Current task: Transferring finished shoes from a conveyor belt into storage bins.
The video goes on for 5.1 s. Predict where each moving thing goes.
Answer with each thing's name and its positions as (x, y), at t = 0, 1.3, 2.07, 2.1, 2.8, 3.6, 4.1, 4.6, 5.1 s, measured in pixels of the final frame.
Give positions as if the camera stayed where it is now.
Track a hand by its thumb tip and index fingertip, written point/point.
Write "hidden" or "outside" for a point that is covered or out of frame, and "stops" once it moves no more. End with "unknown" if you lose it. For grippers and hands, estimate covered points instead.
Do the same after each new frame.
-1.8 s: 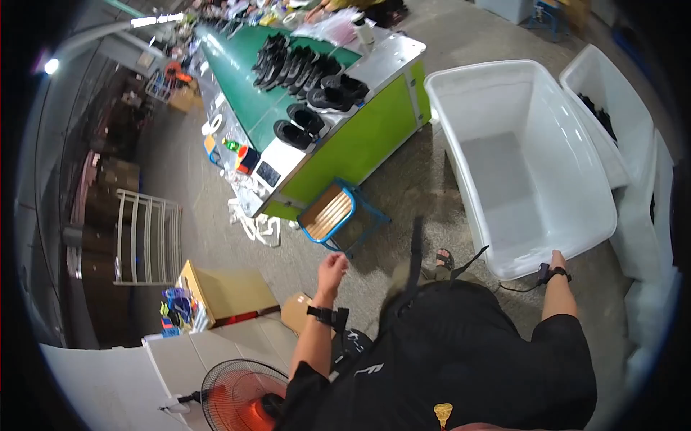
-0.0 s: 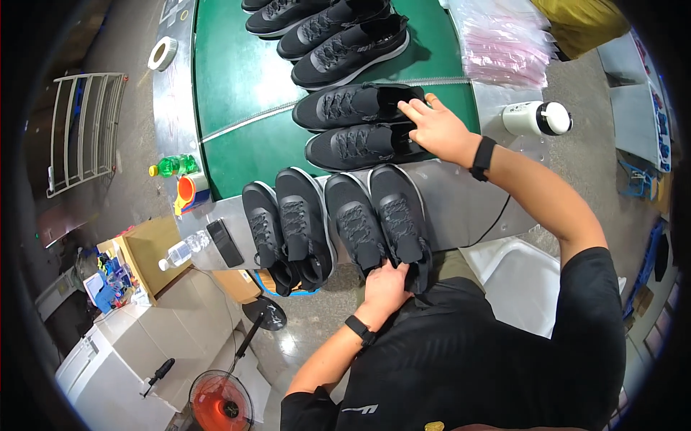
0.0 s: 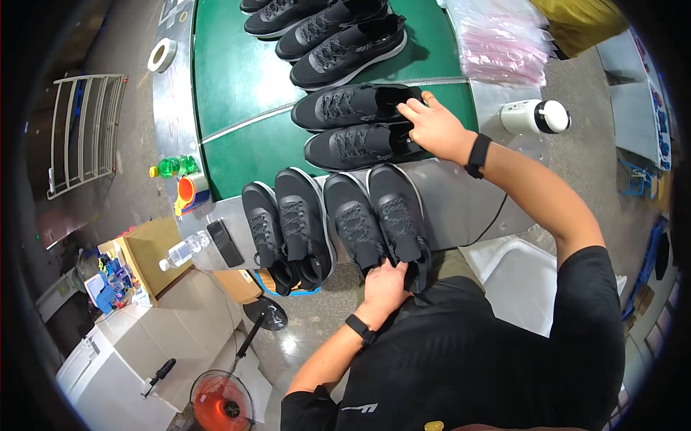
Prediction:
pair of black sneakers: (380, 221) (468, 249) (479, 261) (479, 260) (508, 255) stops
pair of black sneakers: (362, 126) (514, 344) (457, 320) (457, 319) (498, 287) stops
pair of black sneakers: (288, 228) (288, 228) hidden hidden hidden (288, 219) (292, 217) (292, 225) (294, 213)
pair of black sneakers: (341, 43) (341, 43) (341, 43) (341, 43) (341, 43) (341, 43) (341, 43) (363, 102) (411, 168)
left hand: (407, 291)/(403, 266) (496, 337)/(492, 312) (494, 314)/(500, 291) (494, 313)/(500, 290) (491, 299)/(493, 289) (336, 283)/(328, 268) (311, 286)/(302, 264) (316, 296)/(313, 270) (322, 281)/(312, 267)
right hand: (427, 144)/(419, 133) (514, 389)/(518, 386) (473, 337)/(468, 337) (475, 335)/(469, 335) (492, 310)/(488, 309) (503, 240)/(503, 234) (457, 113)/(455, 104) (402, 78)/(398, 78) (430, 188)/(434, 182)

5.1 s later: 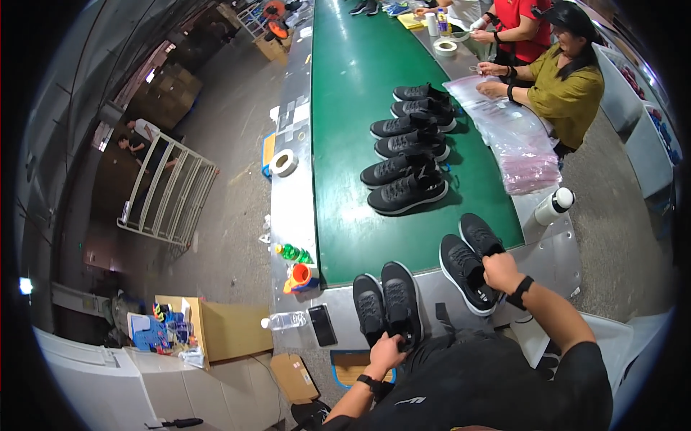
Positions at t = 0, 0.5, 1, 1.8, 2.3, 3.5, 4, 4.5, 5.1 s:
pair of black sneakers: (387, 306) (383, 298) (384, 299) (401, 298) (502, 306) (538, 383) stops
pair of black sneakers: (474, 262) (472, 268) (473, 271) (473, 277) (540, 363) (524, 403) stops
left hand: (409, 351)/(401, 341) (412, 342)/(403, 334) (414, 343)/(405, 333) (428, 326)/(420, 326) (526, 370)/(524, 347) (531, 388)/(533, 381) (486, 339)/(484, 332) (413, 316)/(405, 307) (458, 231)/(451, 226)
right hand: (487, 270)/(489, 266) (485, 301)/(485, 294) (463, 331)/(468, 314) (478, 321)/(493, 310) (544, 403)/(548, 401) outside (530, 400)/(529, 399) (541, 322)/(544, 317) (527, 267)/(529, 261)

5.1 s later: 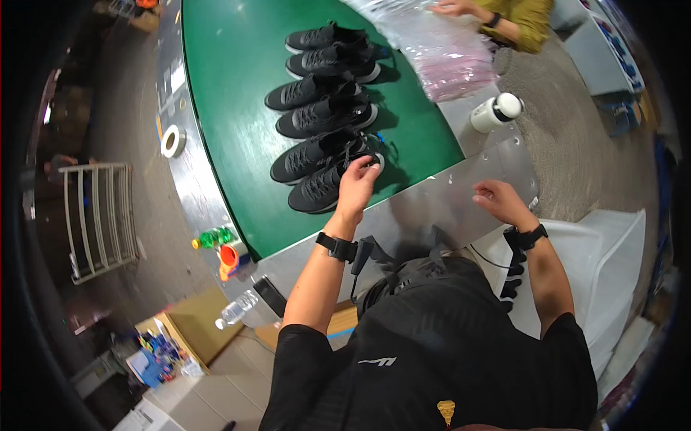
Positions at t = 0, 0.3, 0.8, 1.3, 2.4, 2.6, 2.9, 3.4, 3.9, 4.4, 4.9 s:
pair of black sneakers: (324, 170) (324, 170) (324, 170) (325, 172) (339, 235) (353, 245) (443, 273) (522, 345) (521, 337) (521, 329) (521, 329)
pair of black sneakers: (321, 106) (321, 106) (321, 106) (318, 110) (412, 201) (425, 217) (512, 307) (508, 386) (508, 369) (511, 346) (511, 346)
left hand: (380, 168)/(371, 160) (402, 186)/(392, 171) (387, 182)/(371, 164) (380, 163)/(365, 159) (363, 281)/(352, 272) (372, 267)/(354, 256) (438, 292)/(425, 276) (511, 358)/(518, 335) (495, 344)/(503, 338) (478, 310)/(477, 303) (409, 266)/(403, 253)
right hand: (477, 198)/(478, 189) (457, 140)/(456, 134) (378, 73)/(376, 69) (352, 109)/(343, 102) (418, 274)/(421, 249) (420, 268)/(432, 254) (498, 323)/(505, 311) (503, 385)/(496, 386) (488, 370)/(489, 369) (486, 346)/(486, 344) (505, 296)/(509, 291)

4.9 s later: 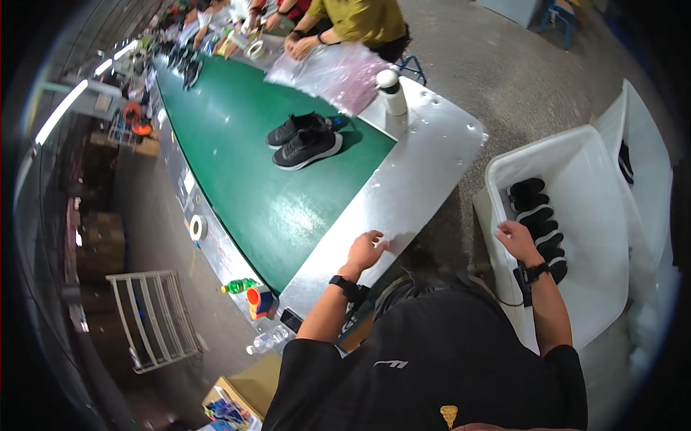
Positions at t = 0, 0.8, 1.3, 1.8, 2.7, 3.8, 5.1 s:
pair of black sneakers: (304, 141) (318, 147) (329, 155) (349, 166) (505, 224) (528, 226) (528, 226)
left hand: (387, 244)/(382, 237) (361, 293)/(361, 294) (346, 282)/(348, 283) (356, 279)/(360, 280) (335, 275)/(341, 283) (376, 306)/(375, 307) (412, 265)/(407, 263)
right hand: (500, 232)/(504, 227) (346, 147)/(329, 137) (352, 173)/(348, 155) (348, 194)/(353, 179) (514, 265)/(526, 246) (525, 247)/(527, 250) (554, 259)/(556, 260)

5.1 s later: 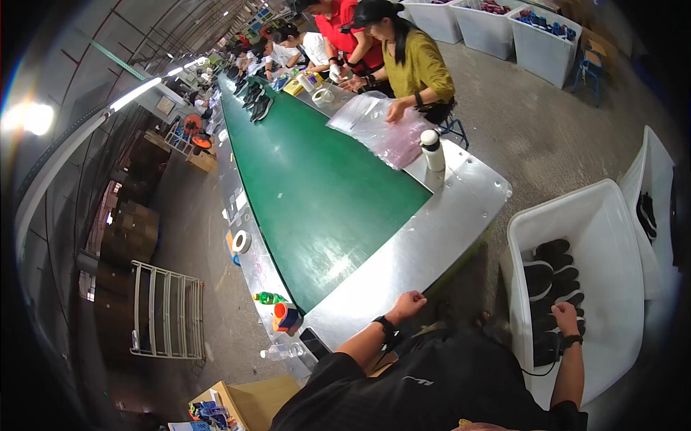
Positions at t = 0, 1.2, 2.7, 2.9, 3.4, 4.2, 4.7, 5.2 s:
left hand: (425, 300)/(422, 299) (430, 252)/(424, 269) (416, 247)/(415, 258) (427, 246)/(424, 256) (549, 342)/(543, 343) (626, 361)/(623, 362) (656, 307)/(654, 308) (651, 272)/(646, 272)
right hand: (555, 308)/(557, 309) (555, 248)/(557, 249) (546, 280)/(545, 278) (575, 312)/(576, 309) outside unknown

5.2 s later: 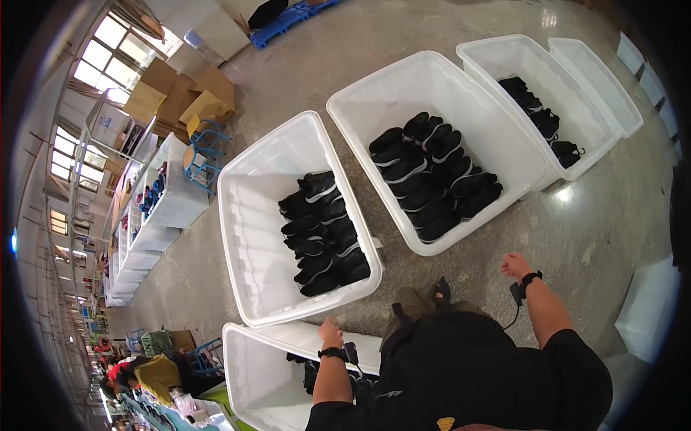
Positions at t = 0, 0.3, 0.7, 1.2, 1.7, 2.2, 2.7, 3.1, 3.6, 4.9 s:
white plastic bin: (300, 221) (303, 222) (296, 218) (295, 218) (301, 225) (301, 237) (293, 245) (301, 245) (300, 240) hidden
white plastic bin: (434, 156) (434, 156) (427, 161) (442, 164) (432, 172) (428, 222) (414, 213) (411, 180) (418, 152) (418, 152)
white plastic bin: (534, 106) (534, 106) (534, 106) (534, 106) (534, 106) (534, 106) (534, 106) (534, 106) (534, 106) outside
left hand: (329, 319)/(330, 317) (315, 309)/(322, 309) (312, 330)/(321, 338) (297, 315)/(299, 320) (294, 307)/(294, 311) (300, 305)/(297, 307) (303, 310)/(296, 305) (301, 296)/(305, 300) (319, 298)/(318, 297) outside
right hand: (505, 257)/(504, 261) (486, 225)/(485, 232) (495, 230)/(491, 240) (474, 224)/(478, 231) (462, 233)/(471, 240) (455, 295)/(462, 303) (429, 286)/(440, 293) (440, 243)/(454, 249) (441, 289)/(452, 280) outside

